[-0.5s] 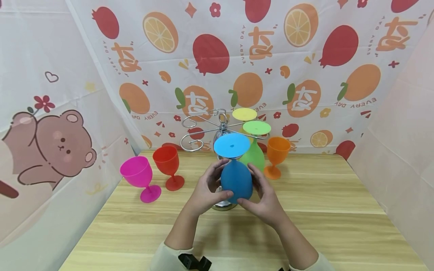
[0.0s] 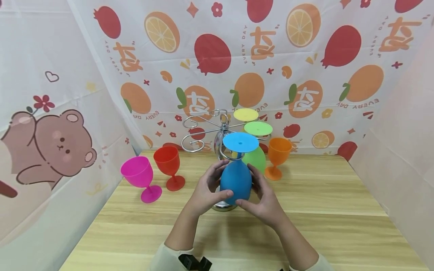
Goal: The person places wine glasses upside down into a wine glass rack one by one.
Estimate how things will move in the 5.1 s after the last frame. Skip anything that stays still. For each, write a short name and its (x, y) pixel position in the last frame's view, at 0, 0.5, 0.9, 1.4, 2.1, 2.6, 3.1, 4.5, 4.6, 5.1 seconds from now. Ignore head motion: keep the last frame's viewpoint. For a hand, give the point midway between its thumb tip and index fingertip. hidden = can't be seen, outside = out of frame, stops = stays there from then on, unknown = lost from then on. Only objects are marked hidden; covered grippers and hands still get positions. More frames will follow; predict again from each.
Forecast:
right hand: (231, 182) (230, 182) (228, 183) (227, 184) (227, 182) (224, 178) (223, 175) unknown

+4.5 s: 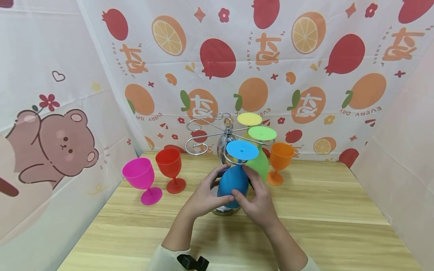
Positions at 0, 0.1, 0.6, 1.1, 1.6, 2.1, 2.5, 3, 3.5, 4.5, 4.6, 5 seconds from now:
blue plastic wine glass: (235, 179) (234, 179) (234, 179) (234, 179) (233, 179) (233, 178) (234, 179) (234, 178) (241, 172) (250, 154) stops
left hand: (220, 181) (220, 180) (217, 180) (204, 166) (212, 164) (224, 173) (225, 172) (223, 173) (221, 174) (218, 168) stops

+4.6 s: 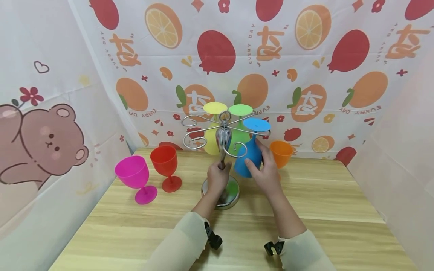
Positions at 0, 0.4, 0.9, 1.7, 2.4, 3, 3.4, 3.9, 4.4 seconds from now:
orange plastic wine glass: (281, 155) (281, 155) (281, 155) (281, 155) (274, 161) (276, 160) (276, 160) (286, 171) (283, 181)
left hand: (216, 168) (215, 168) (215, 169) (215, 169) (214, 170) (215, 170) (215, 170) (215, 174) (204, 174)
right hand: (240, 149) (240, 149) (241, 150) (260, 135) (259, 144) (260, 145) (261, 147) (272, 156) (276, 163)

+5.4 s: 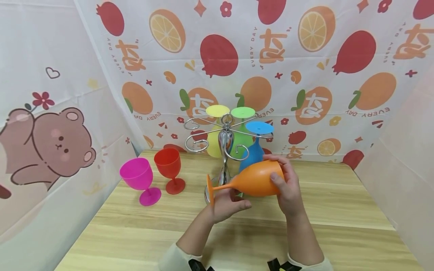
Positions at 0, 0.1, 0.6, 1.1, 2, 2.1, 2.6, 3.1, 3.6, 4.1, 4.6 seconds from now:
orange plastic wine glass: (254, 180) (254, 180) (250, 180) (243, 181) (243, 179) (243, 178) (244, 175) (243, 174) stops
left hand: (241, 190) (240, 188) (234, 183) (225, 179) (226, 173) (228, 174) (228, 174) (227, 173) (225, 174) (226, 177) (226, 178)
right hand: (259, 165) (257, 165) (253, 169) (242, 180) (237, 181) (238, 180) (239, 175) (239, 172) (240, 174) (239, 176) (238, 178)

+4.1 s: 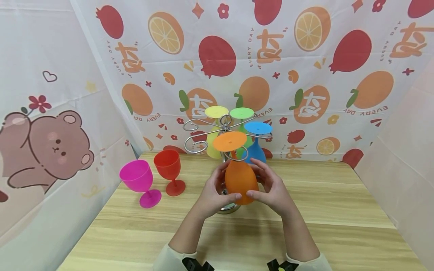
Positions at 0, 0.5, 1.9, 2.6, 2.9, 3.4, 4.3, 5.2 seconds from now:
left hand: (225, 176) (225, 177) (223, 178) (222, 178) (222, 178) (207, 167) (216, 170) (218, 171)
right hand: (238, 175) (237, 177) (232, 178) (234, 178) (234, 178) (239, 167) (224, 154) (235, 154)

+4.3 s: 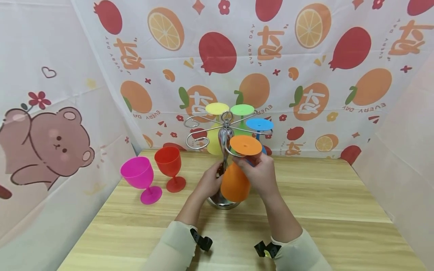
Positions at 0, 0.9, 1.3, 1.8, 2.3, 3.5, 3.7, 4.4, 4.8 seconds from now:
orange plastic wine glass: (237, 175) (245, 174) (255, 172) (261, 166) stops
left hand: (216, 167) (218, 168) (219, 169) (219, 171) (220, 171) (175, 170) (165, 160) (172, 157) (169, 154)
right hand: (225, 151) (236, 151) (249, 147) (257, 142) (258, 141) (252, 157) stops

